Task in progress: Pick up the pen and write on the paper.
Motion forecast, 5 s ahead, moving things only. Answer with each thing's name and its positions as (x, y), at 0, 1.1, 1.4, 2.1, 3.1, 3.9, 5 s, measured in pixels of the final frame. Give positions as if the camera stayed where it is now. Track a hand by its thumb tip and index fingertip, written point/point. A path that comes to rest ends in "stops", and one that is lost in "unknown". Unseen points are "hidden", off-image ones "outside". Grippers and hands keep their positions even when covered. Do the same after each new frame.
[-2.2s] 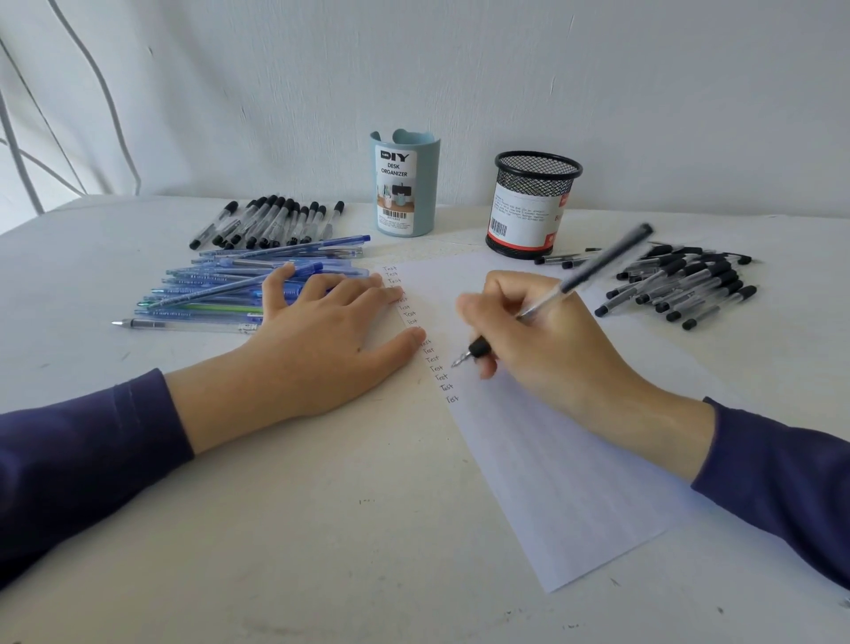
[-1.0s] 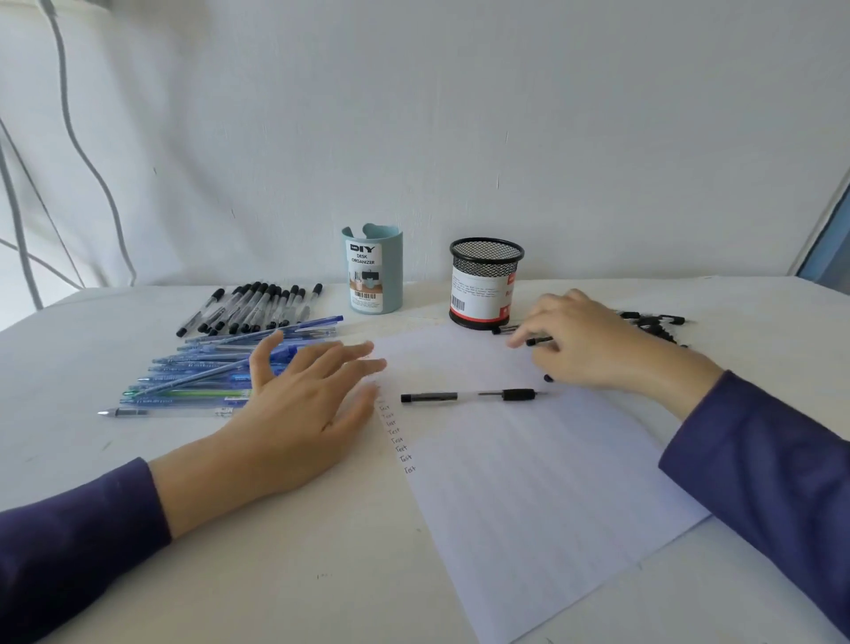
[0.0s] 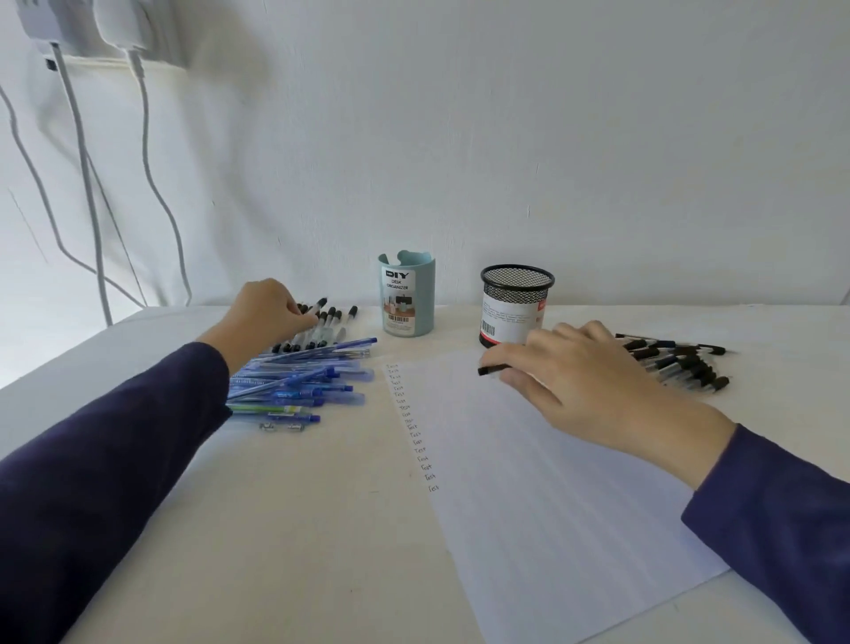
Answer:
clear pen with black grip: (521, 364) (542, 337) (537, 354) (489, 413) (480, 417) (485, 414) (486, 420)
left hand: (310, 316)/(283, 334) (352, 305)/(364, 332) (413, 439)/(437, 410) (415, 450)/(433, 419) (411, 447)/(430, 417) (412, 449)/(432, 417) (414, 448)/(416, 398)
right hand: (503, 370)/(485, 366) (520, 310)/(483, 341) (481, 369)/(475, 383) (424, 449)/(459, 472) (414, 451)/(452, 476) (419, 447)/(457, 471) (479, 422)/(448, 395)

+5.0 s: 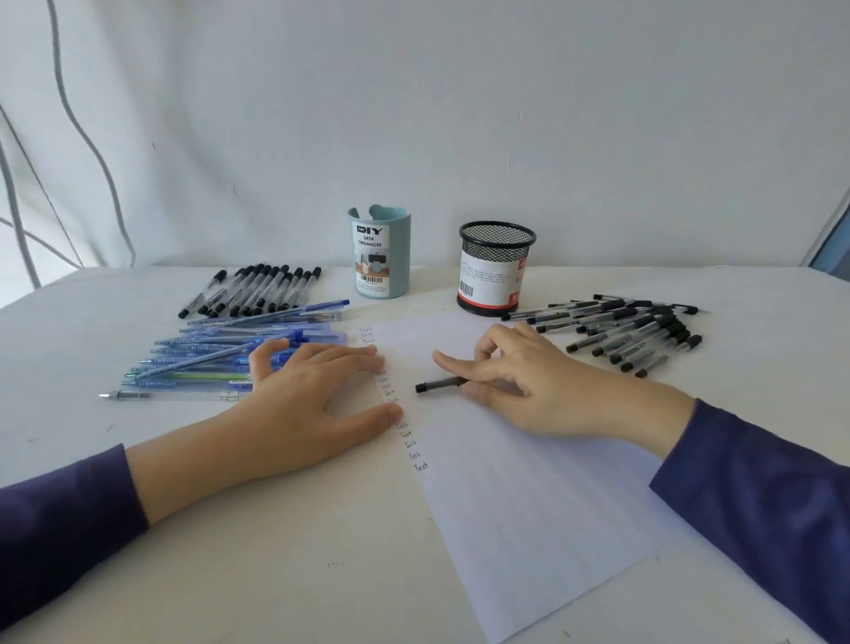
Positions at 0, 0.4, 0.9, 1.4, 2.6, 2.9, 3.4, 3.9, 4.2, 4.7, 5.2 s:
clear pen with black grip: (471, 380) (493, 379) (453, 281) (281, 272) hidden hidden hidden hidden hidden hidden hidden
clear pen with black grip: hidden hidden (592, 309) (533, 324) (506, 372) (492, 376) (496, 368) (487, 376) stops
left hand: (396, 410)/(396, 359) (441, 385)/(451, 364) (427, 301)/(439, 290) (281, 264)/(274, 281) (422, 423)/(429, 373) (419, 424)/(425, 375) (391, 420)/(394, 350) stops
right hand: (462, 382)/(429, 355) (572, 304)/(544, 300) (572, 308)/(563, 309) (492, 350)/(518, 323) (405, 404)/(466, 428) (411, 415)/(461, 434) (411, 399)/(454, 434) (400, 411)/(445, 442) (401, 409)/(446, 438) (404, 412)/(452, 440) (412, 411)/(460, 435)

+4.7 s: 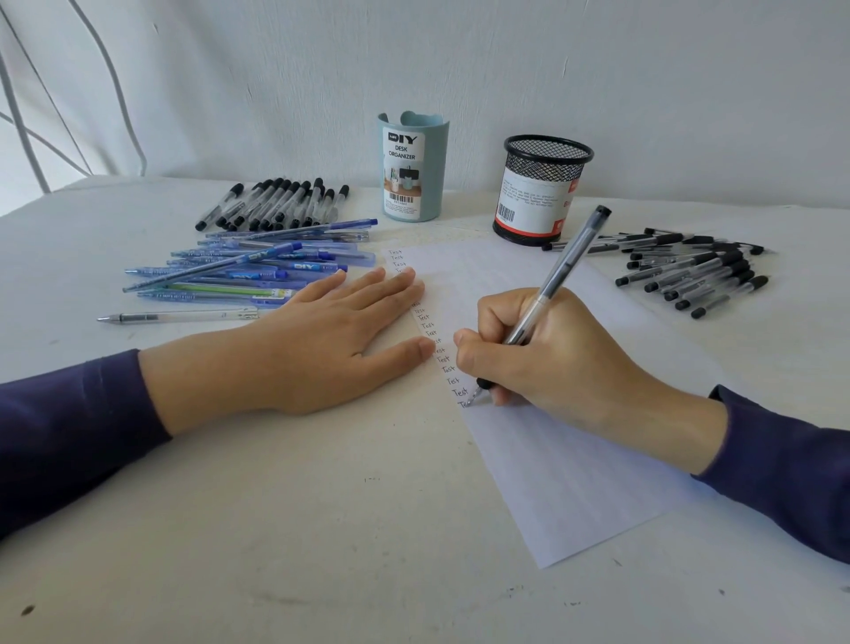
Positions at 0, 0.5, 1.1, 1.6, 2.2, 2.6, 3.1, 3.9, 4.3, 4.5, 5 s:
clear pen with black grip: (542, 300) (543, 298) (569, 239) (534, 271) (530, 297) (534, 296) (335, 77) (226, 195) (230, 200) stops
clear pen with black grip: hidden hidden hidden hidden hidden (634, 244) (616, 214) (592, 251) (651, 196) (605, 233) (597, 252)
left hand: (428, 341)/(434, 272) (430, 341)/(437, 272) (428, 342)/(436, 273) (441, 345)/(436, 267) (459, 301)/(453, 271) (511, 286)/(532, 271) (315, 92)/(316, 68) (226, 170)/(225, 190) (225, 169)/(229, 200) (243, 163)/(245, 181) (461, 335)/(451, 270)
right hand: (446, 334)/(500, 365) (454, 335)/(509, 361) (494, 228)/(526, 321) (524, 273)/(501, 234) (562, 229)/(538, 229) (638, 233)/(607, 214) (605, 213)/(593, 206) (531, 238)/(521, 180) (631, 150)/(569, 172) (554, 226)/(520, 234) (505, 240)/(519, 296)

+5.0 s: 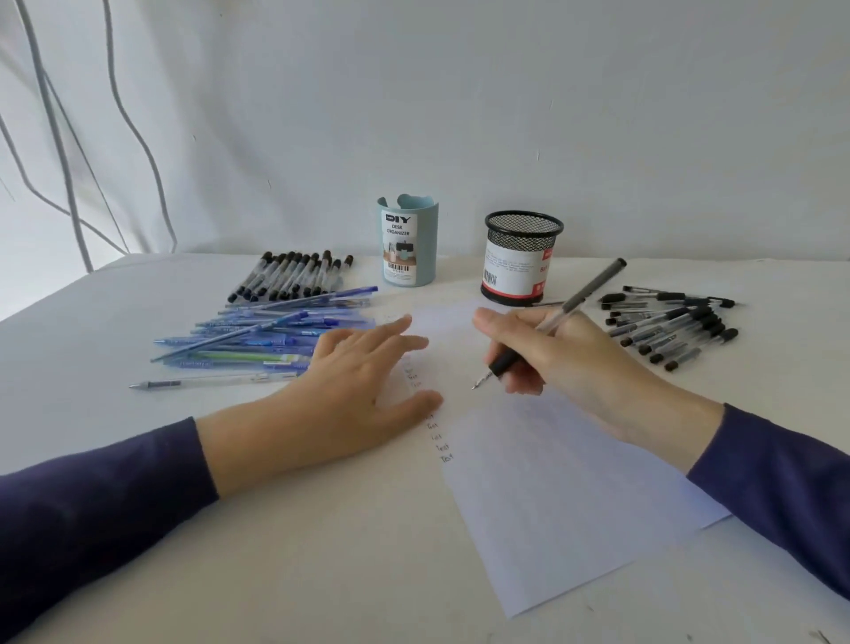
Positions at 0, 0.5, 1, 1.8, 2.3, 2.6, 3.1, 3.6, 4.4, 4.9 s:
clear pen with black grip: (552, 323) (517, 375) (502, 375) (500, 379) (500, 376) (503, 374) (542, 312) (527, 353) (523, 362) (330, 210)
left hand: (440, 397)/(436, 336) (435, 393)/(416, 338) (424, 397)/(413, 342) (425, 397)/(414, 342) (424, 395)/(415, 342) (427, 396)/(415, 341) (421, 385)/(418, 343) (425, 385)/(418, 339) (489, 364)/(494, 324) (326, 215)/(321, 216)
right hand: (475, 314)/(490, 361) (440, 395)/(485, 435) (423, 405)/(469, 440) (427, 408)/(478, 439) (430, 402)/(480, 437) (435, 402)/(481, 437) (529, 276)/(518, 295) (503, 354)/(497, 352) (592, 299)/(569, 283) (578, 295)/(562, 300)

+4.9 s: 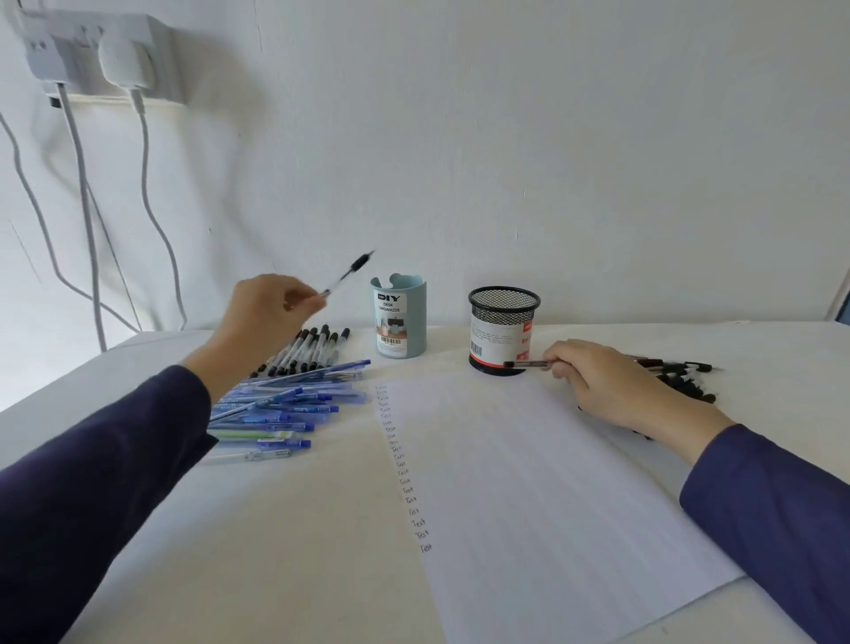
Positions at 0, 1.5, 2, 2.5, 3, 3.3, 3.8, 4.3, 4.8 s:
clear pen with black grip: (554, 364) (495, 437) (484, 464) (473, 471) (475, 469) (475, 469) (478, 469) (508, 426) (516, 398)
left hand: (322, 298)/(318, 298) (405, 445)/(398, 398) (404, 447)/(394, 406) (402, 452)/(390, 406) (400, 450)/(389, 403) stops
right hand: (559, 363)/(545, 368) (437, 446)/(427, 451) (419, 492)/(467, 508) (410, 497)/(455, 518) (413, 498)/(458, 516) (415, 496)/(461, 517) (420, 495)/(467, 512) (470, 371)/(467, 387) (500, 401)/(483, 390)

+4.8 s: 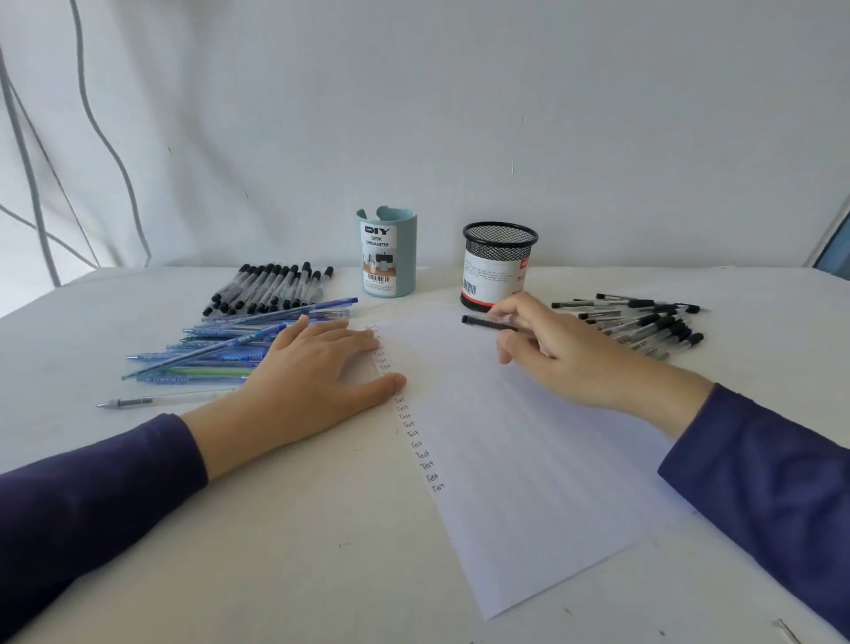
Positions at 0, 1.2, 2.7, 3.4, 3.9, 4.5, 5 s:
clear pen with black grip: (521, 329) (495, 379) (258, 282) stops
clear pen with black grip: hidden (605, 310) (547, 312) (533, 331) (533, 307) (527, 341) (525, 368)
white sheet of paper: (515, 428) (515, 428) (515, 428) (516, 415) (521, 403) (516, 408) (516, 408)
left hand: (399, 380)/(386, 336) (481, 386)/(491, 349) (410, 345)/(401, 320) (418, 374)/(394, 326) (419, 364)/(393, 323) (415, 364)/(389, 318) (415, 367)/(385, 324)
right hand: (499, 335)/(482, 325) (569, 319)/(559, 321) (507, 306)/(484, 281) (496, 274)/(457, 322) (574, 201)/(475, 287) (449, 342)/(442, 374) (444, 402)/(494, 424)

